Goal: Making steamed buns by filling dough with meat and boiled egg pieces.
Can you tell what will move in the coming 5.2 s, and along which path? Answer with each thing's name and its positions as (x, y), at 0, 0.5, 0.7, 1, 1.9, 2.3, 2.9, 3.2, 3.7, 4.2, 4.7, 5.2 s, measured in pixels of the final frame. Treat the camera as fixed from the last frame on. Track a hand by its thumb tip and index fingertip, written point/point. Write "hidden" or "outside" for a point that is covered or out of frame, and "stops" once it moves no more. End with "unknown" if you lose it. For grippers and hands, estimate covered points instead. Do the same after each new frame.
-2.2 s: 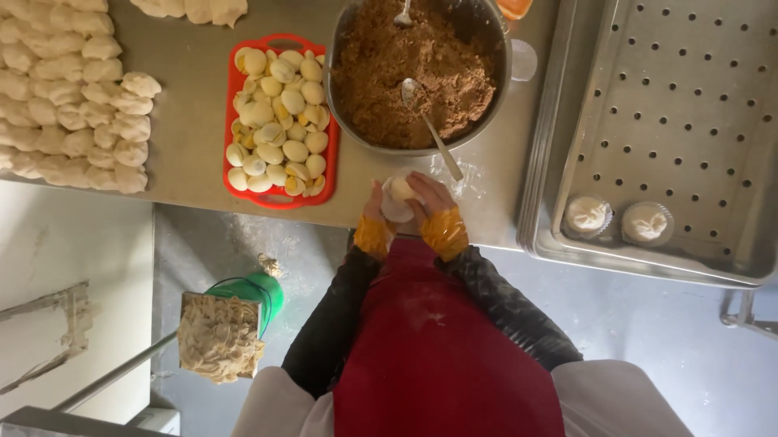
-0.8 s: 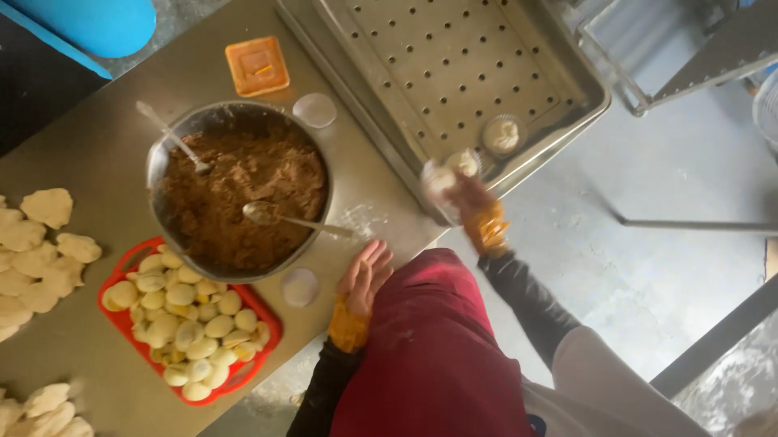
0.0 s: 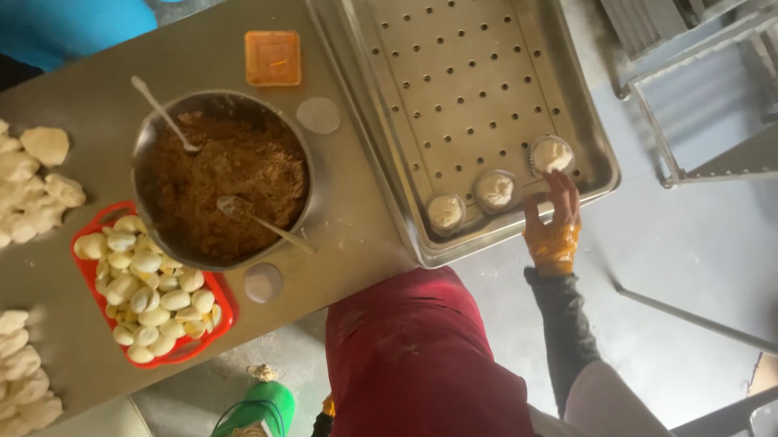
pleated bun in paper liner: (552, 155) (521, 193) stops
piece of white dough: (11, 322) (11, 322) (11, 322) (11, 322) (25, 314) (47, 327) (149, 300) (188, 272) (142, 308) (150, 298) (194, 279) (172, 295)
left hand: (327, 394)/(323, 390) (311, 383)/(308, 382) (240, 359)/(242, 362) (64, 326)/(59, 322) (58, 294)/(86, 264) (103, 296)/(106, 259) (212, 282)/(219, 255) (262, 278)/(276, 280) (220, 304)/(224, 291) (190, 285)/(214, 283) (256, 266)/(268, 284) (222, 287)/(237, 280)
right hand: (526, 199)/(545, 174) (431, 228)/(433, 209) (313, 261)/(305, 245) (202, 323)/(188, 309) (95, 301)/(87, 271) (122, 309)/(92, 285) (141, 228)/(151, 221) (153, 230)/(148, 216) (142, 250)/(138, 244) (171, 232)/(180, 234) (148, 230)/(162, 226) (171, 230)/(179, 229)

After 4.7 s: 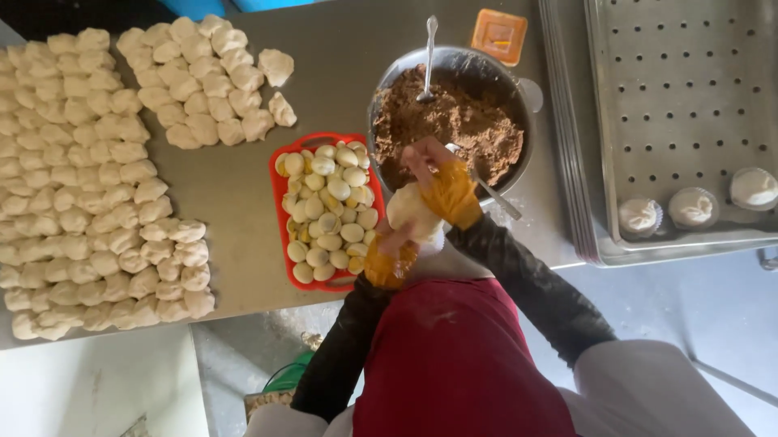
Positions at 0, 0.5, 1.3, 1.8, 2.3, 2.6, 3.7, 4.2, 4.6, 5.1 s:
piece of white dough: (412, 212) (409, 221) (415, 231) (415, 242) (422, 233) (422, 231) (384, 235) (390, 236) (389, 231) (381, 225)
metal spoon: (484, 185) (484, 185) (484, 185) (484, 185) (484, 185) (484, 185) (482, 177) (473, 179) (455, 193) (456, 197)
left hand: (407, 222)/(414, 241) (409, 230)/(414, 227) (414, 224)/(422, 222) (414, 229)/(419, 211) (412, 220)/(426, 222) (406, 216)/(423, 214) (378, 237)/(382, 222) (387, 241)/(388, 226) (386, 234)/(386, 217) (378, 229)/(374, 207)
right hand: (408, 155)/(410, 155) (421, 160)/(417, 163) (435, 171)/(439, 166) (433, 225)/(433, 212) (424, 203)/(420, 200) (429, 198)/(424, 199) (507, 199)/(501, 182) (491, 200)/(479, 180) (472, 204)/(462, 193) (480, 211)/(470, 202)

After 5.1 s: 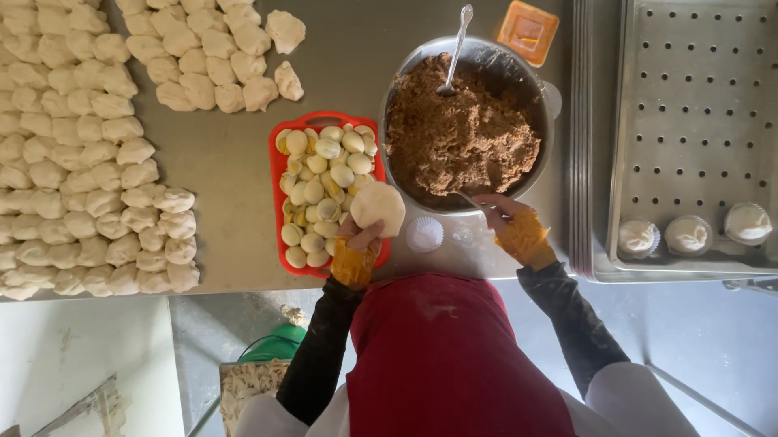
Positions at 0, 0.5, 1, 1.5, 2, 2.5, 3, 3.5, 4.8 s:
piece of white dough: (377, 209) (417, 176) (418, 173) (412, 179) (377, 197) (388, 199) (387, 196) (394, 197) (413, 187)
metal spoon: (464, 197) (461, 188) (468, 190) (456, 192) (498, 194) (479, 199) (485, 198) (482, 194) (463, 188)
left hand: (380, 222)/(377, 198) (405, 178)/(413, 163) (407, 176)/(412, 163) (414, 183)/(413, 166) (380, 202)/(378, 186) (393, 200)/(389, 183) (369, 199)/(367, 185) (370, 198)/(368, 183) (416, 194)/(414, 171)
right hand: (486, 212)/(477, 201) (489, 220)/(473, 191) (488, 218)/(478, 191) (485, 221)/(473, 198) (516, 218)/(506, 194) (497, 215)/(486, 196) (510, 211)/(499, 200) (503, 213)/(488, 192) (501, 220)/(487, 200)

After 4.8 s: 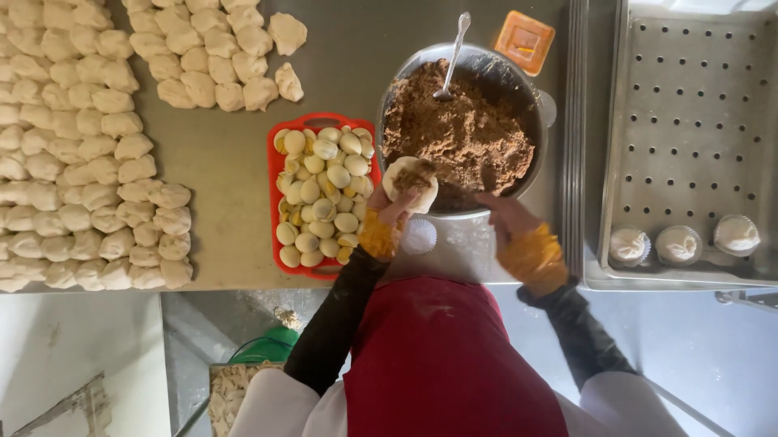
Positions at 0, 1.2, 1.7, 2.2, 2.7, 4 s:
piece of white dough: (410, 185) (384, 214) (321, 227) (308, 240) (296, 246) (293, 240)
metal spoon: (459, 187) (476, 191) stops
left hand: (412, 191)/(411, 169) (389, 218)/(383, 197) (310, 234)/(317, 216) (298, 241)/(296, 214) (289, 245)/(291, 228) (289, 249)/(289, 230)
right hand: (496, 218)/(483, 198) (405, 222)/(399, 204) (341, 227)/(335, 214) (329, 239)/(326, 224) (335, 248)/(328, 230) (344, 253)/(343, 238)

